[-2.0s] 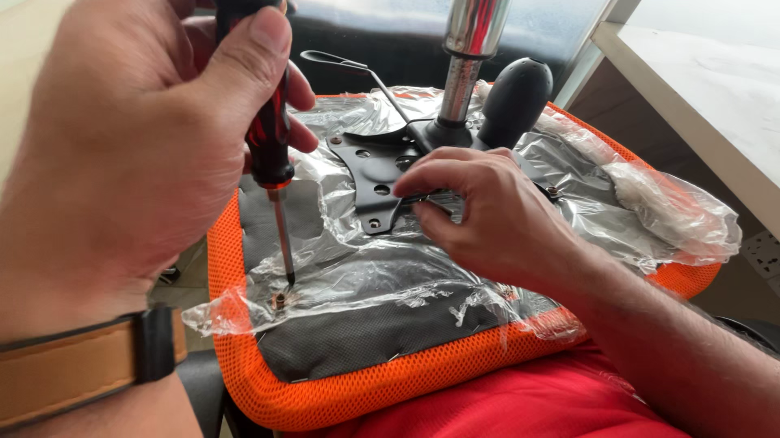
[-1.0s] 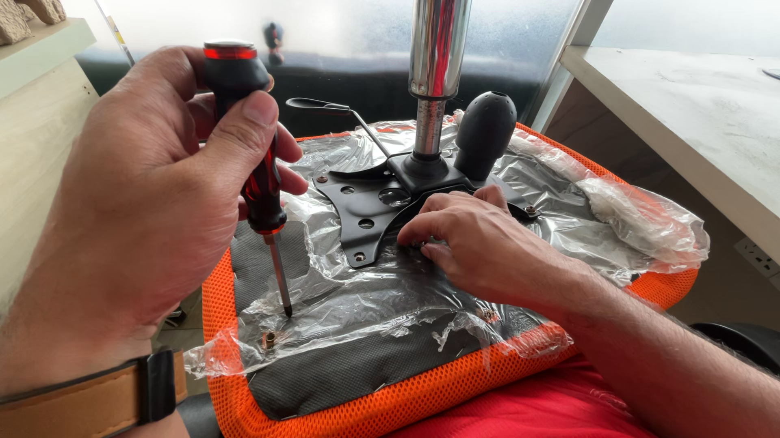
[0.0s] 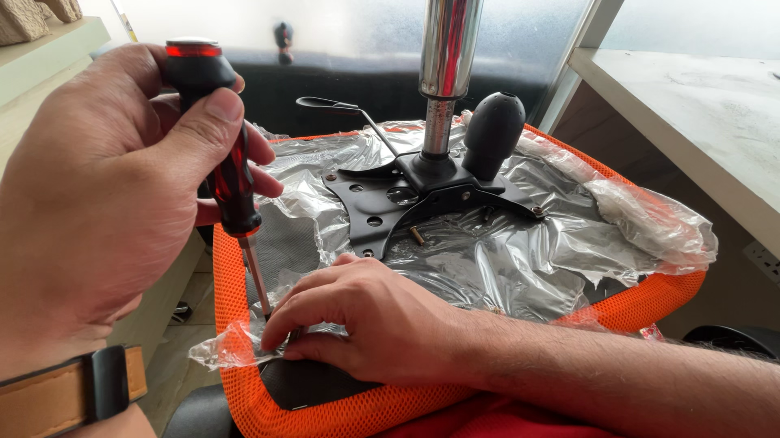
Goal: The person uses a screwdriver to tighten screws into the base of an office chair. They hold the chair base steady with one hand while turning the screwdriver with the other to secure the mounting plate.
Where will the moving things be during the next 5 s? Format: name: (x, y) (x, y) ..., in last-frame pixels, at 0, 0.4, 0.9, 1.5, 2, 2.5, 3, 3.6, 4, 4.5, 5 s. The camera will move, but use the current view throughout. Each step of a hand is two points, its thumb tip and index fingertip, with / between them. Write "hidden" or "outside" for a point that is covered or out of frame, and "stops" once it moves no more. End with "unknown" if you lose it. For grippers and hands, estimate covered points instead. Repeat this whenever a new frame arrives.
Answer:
small metal screw: (296, 335) hidden hidden hidden (311, 347) (293, 340) (274, 332) (269, 340) (274, 355) (270, 354) (278, 336)
left hand: (224, 97)/(234, 98) (237, 101)/(242, 101) (233, 100)/(242, 101) (234, 99)/(239, 101) (240, 101)/(243, 96) (234, 99)/(239, 100) (234, 97)/(241, 93) (203, 94)/(205, 86) (206, 96)/(209, 86) (207, 91)/(211, 81) (215, 87)/(218, 78)
right hand: (292, 361)/(271, 350) (296, 367)/(278, 340) (325, 368)/(288, 371) (290, 399)/(280, 385) (285, 391)/(287, 341) (289, 362)/(241, 349) (278, 356)/(252, 304) (272, 358)/(248, 333) (282, 376)/(267, 358) (276, 375)/(255, 351) (280, 356)/(256, 331)

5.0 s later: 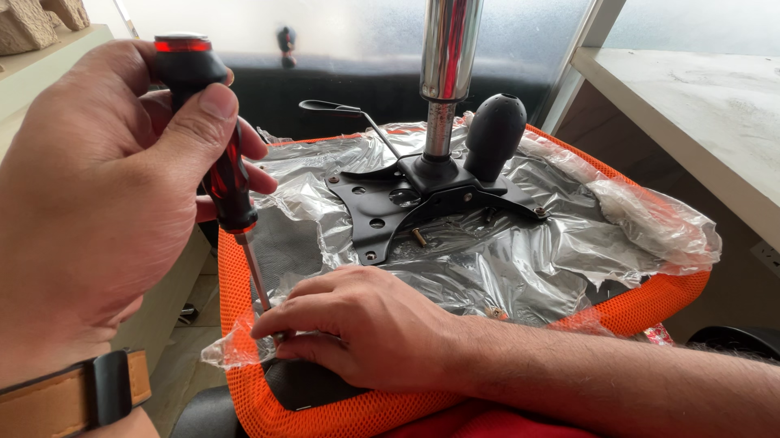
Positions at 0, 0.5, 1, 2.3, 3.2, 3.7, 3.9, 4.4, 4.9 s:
red and black screwdriver: (228, 186) (218, 187) (223, 186) (201, 165) (227, 168) (228, 167) (237, 181) (227, 179) (160, 114)
small metal screw: (279, 338) (268, 336) (272, 323) stops
left hand: (215, 93)/(218, 84) (207, 92)/(206, 77) (211, 93)/(211, 81) (177, 54)/(180, 57) (225, 55)/(230, 51) (212, 64)/(229, 21) (223, 101)/outside (203, 68)/(161, 24) (170, 86)/(151, 47)
right hand: (282, 358)/(258, 333) (269, 352)/(246, 327) (272, 341)/(249, 317) (278, 333)/(253, 311) (274, 338)/(267, 313) (273, 335)/(265, 312) (271, 338)/(267, 314) stops

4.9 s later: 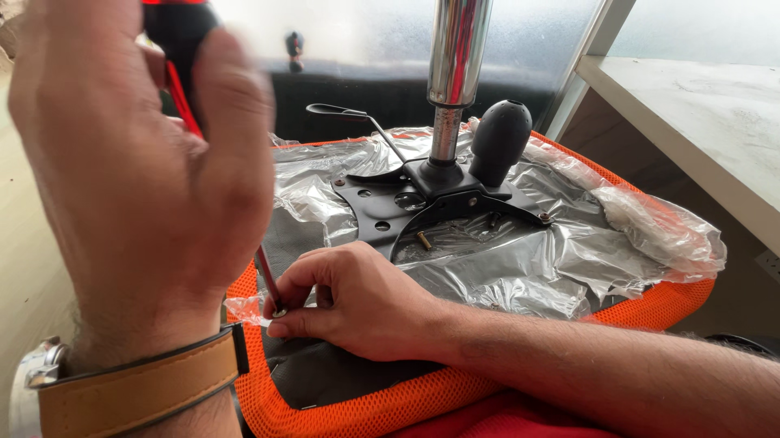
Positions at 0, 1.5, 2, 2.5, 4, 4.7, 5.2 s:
red and black screwdriver: (185, 109) (249, 182) (241, 188) (246, 224) (256, 281) (243, 112) (265, 286)
left hand: (196, 84)/(179, 47) (221, 93)/(189, 52) (188, 80)/(204, 49) (204, 61)/(204, 81) (208, 72)/(209, 137) (243, 93)/(228, 122) (203, 111)/(202, 149)
right hand: (278, 334)/(278, 313) (276, 330)/(267, 310) (274, 331)/(265, 311) (271, 329)/(265, 312) (270, 331)/(261, 315) (279, 323)/(275, 308) (268, 325)/(258, 311)

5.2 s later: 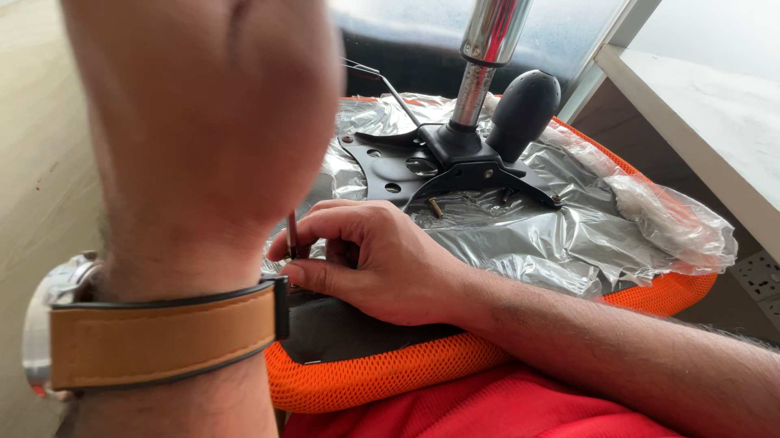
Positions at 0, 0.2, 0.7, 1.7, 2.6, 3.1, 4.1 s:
red and black screwdriver: (292, 229) (310, 24) (302, 12) (306, 23) (298, 10) (328, 8) (300, 5)
left hand: (252, 11)/(243, 59) (335, 19)/(296, 11) outside/(299, 19) outside/(300, 44) outside/(293, 20) outside outside

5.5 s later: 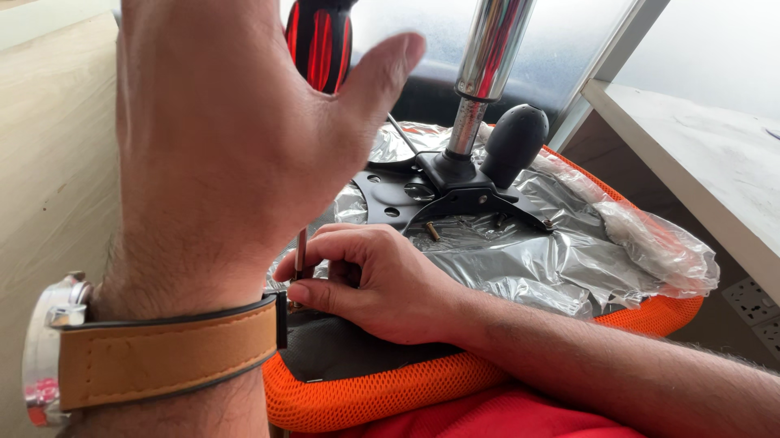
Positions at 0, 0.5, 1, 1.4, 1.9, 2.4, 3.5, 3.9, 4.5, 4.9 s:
red and black screwdriver: (322, 63) (300, 56) (294, 51) (306, 53) (306, 53) (302, 46) (313, 47) (314, 49) (310, 46) (293, 45)
left hand: (348, 38)/(308, 34) (328, 61)/(290, 22) (285, 34)/(276, 43) (296, 44)/(291, 57) (292, 33)/(286, 52) (302, 35)/(286, 53) (333, 52)/(293, 30) (321, 19)/(299, 51) (335, 38)/(301, 23) (302, 23)/(285, 56)

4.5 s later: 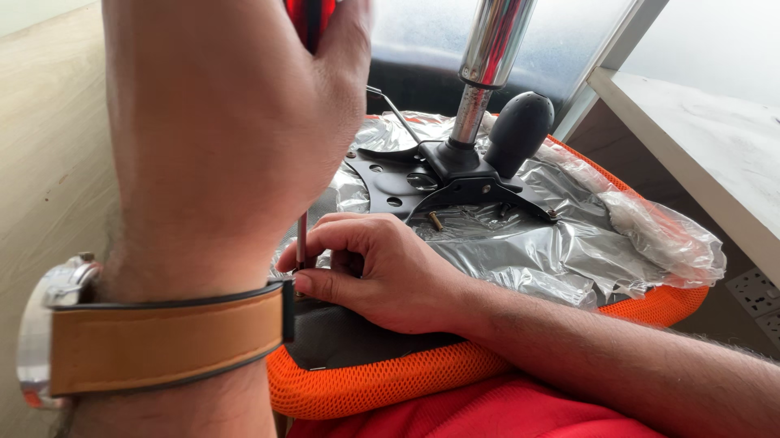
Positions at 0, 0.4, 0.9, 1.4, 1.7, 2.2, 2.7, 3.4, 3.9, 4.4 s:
red and black screwdriver: (312, 27) (294, 25) (321, 33) (295, 30) (324, 42) (337, 48) (313, 32) (326, 43) (322, 43) (326, 33)
left hand: (338, 17)/(303, 2) (304, 2)/(287, 38) (354, 40)/(304, 19) (305, 5)/(288, 48) (337, 21)/(310, 24) (365, 25)/(329, 34) (333, 26)/(312, 52) (344, 33)/(318, 15) (344, 30)/(320, 20) (350, 30)/(324, 7)
right hand: (296, 286)/(282, 271) (294, 285)/(280, 270) (297, 283)/(288, 270) (298, 283)/(285, 269) (297, 280)/(290, 274) (297, 279)/(295, 275) (299, 279)/(296, 272) (297, 279)/(289, 269) (297, 281)/(296, 271) (296, 281)/(298, 275)

